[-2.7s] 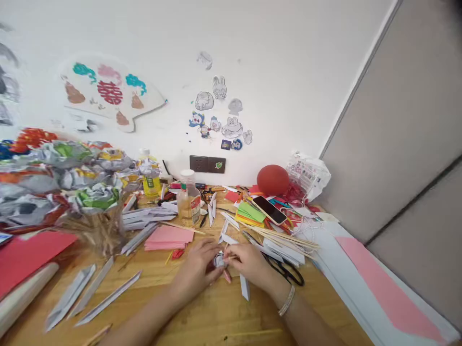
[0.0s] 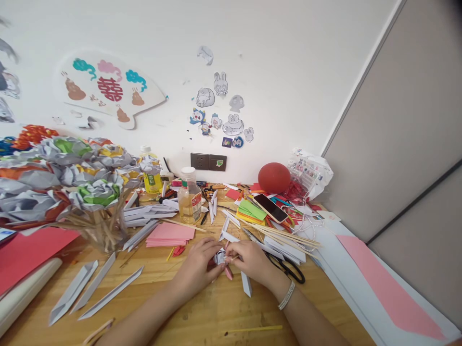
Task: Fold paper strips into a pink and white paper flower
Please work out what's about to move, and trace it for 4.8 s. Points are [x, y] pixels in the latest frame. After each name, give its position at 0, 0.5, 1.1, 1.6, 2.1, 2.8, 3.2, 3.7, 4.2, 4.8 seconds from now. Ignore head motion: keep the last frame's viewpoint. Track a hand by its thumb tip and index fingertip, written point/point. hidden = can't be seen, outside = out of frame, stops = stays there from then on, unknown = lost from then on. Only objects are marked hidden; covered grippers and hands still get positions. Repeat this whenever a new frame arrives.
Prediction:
pink and white paper flower: [221, 258] [221, 257] [220, 258] [221, 259] [222, 260] [219, 258] [221, 251] stops
left hand: [226, 263]/[230, 255] [225, 263]/[230, 254] [225, 264]/[230, 253] [225, 264]/[228, 255] [229, 271]/[227, 254] [227, 264]/[224, 261] [224, 255]/[216, 235] [220, 242]/[217, 245] [222, 250]/[215, 250] [222, 248]/[214, 249]
right hand: [226, 261]/[225, 260] [228, 257]/[225, 259] [228, 259]/[224, 261] [226, 261]/[224, 263] [229, 257]/[227, 249] [224, 262]/[224, 262] [229, 252]/[229, 258] [230, 250]/[230, 254] [227, 252]/[232, 261] [227, 251]/[224, 254]

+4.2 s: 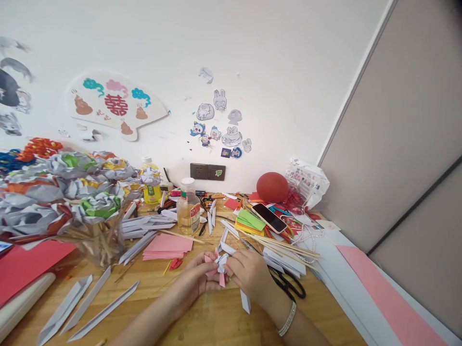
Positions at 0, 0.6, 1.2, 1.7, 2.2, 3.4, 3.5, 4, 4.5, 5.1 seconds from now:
right hand: [226, 265]/[231, 274] [226, 264]/[223, 267] [226, 265]/[222, 266] [226, 267]/[223, 268] [227, 269]/[223, 269] [226, 272]/[223, 272] [226, 273]/[223, 272] [226, 270]/[224, 274] [227, 266]/[222, 266] [234, 254]/[232, 254]

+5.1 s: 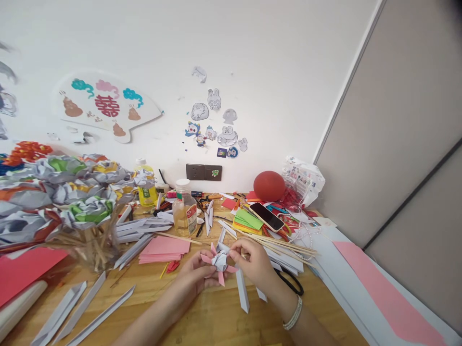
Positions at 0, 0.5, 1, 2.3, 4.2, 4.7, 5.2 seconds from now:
right hand: [232, 254]/[229, 254] [229, 259]/[227, 260] [231, 257]/[231, 263] [233, 256]/[231, 264] [231, 262]/[229, 266] [228, 263]/[227, 268] [231, 264]/[230, 270]

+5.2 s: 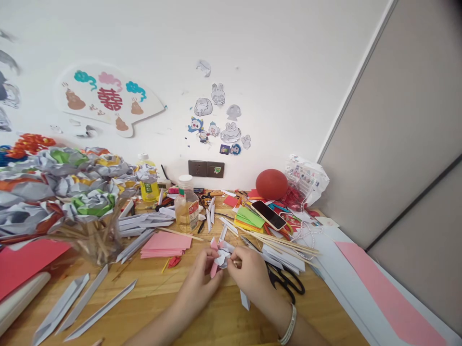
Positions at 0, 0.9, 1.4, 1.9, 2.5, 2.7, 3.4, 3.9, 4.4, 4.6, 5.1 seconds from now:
left hand: [225, 269]/[221, 263] [222, 268]/[218, 258] [224, 265]/[217, 256] [224, 261]/[215, 257] [216, 252]/[213, 254] [215, 250]/[213, 254] [220, 258]/[219, 253] [221, 259]/[219, 253] [220, 258]/[219, 253] [221, 259]/[220, 253] [222, 262]/[222, 252]
right hand: [232, 261]/[232, 267] [225, 264]/[224, 266] [224, 262]/[224, 266] [222, 263]/[221, 270] [228, 259]/[224, 259] [227, 262]/[222, 262] [233, 258]/[228, 259] stops

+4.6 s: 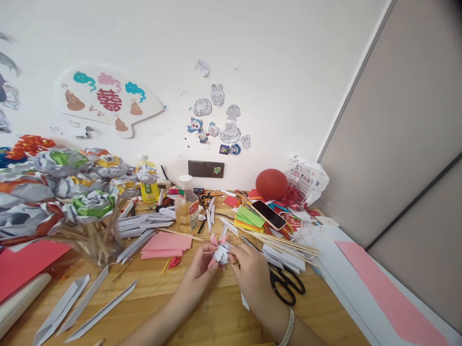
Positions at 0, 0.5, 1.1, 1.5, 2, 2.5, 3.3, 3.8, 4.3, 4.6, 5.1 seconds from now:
pink and white paper flower: [221, 253] [222, 254] [222, 254] [222, 253] [222, 253] [223, 258] [223, 269] [222, 274] [220, 263] [211, 245] [219, 254]
left hand: [221, 259]/[220, 253] [222, 262]/[222, 252] [223, 262]/[222, 252] [222, 262]/[222, 252] [223, 259]/[221, 248] [222, 259]/[221, 251] [221, 271]/[224, 257] [221, 279]/[227, 264] [215, 266]/[219, 251] [211, 253]/[207, 235] [223, 267]/[223, 241]
right hand: [236, 256]/[229, 260] [234, 258]/[229, 260] [234, 254]/[229, 259] [237, 256]/[230, 261] [231, 253]/[229, 258] [231, 257]/[226, 260] [228, 262]/[229, 266] [226, 267]/[227, 270] [234, 250]/[228, 255] [229, 254]/[225, 245] [224, 263]/[224, 250]

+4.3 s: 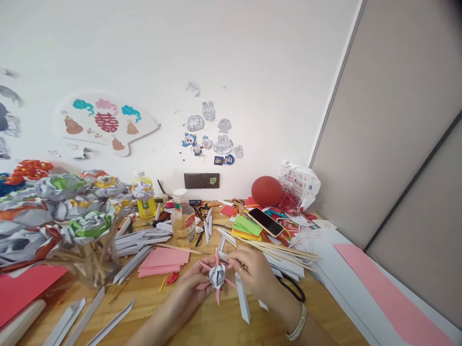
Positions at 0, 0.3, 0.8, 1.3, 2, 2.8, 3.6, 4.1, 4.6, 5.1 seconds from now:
pink and white paper flower: [217, 276] [208, 257] [217, 267] [218, 268] [218, 270] [215, 265] [219, 290] [218, 293] [218, 295] [221, 305]
left hand: [213, 279]/[216, 263] [208, 266]/[204, 247] [220, 279]/[220, 252] [223, 281]/[222, 258] [222, 282]/[221, 264] [217, 274]/[205, 246] [221, 291]/[228, 263] [223, 273]/[222, 276] [223, 276]/[215, 279] [225, 288]/[215, 289]
right hand: [231, 261]/[226, 266] [227, 266]/[223, 257] [223, 276]/[222, 262] [222, 278]/[221, 262] [223, 279]/[223, 262] [232, 260]/[233, 258] [223, 272]/[220, 271] [219, 271]/[222, 273] [218, 275]/[222, 275] [218, 289]/[223, 284]

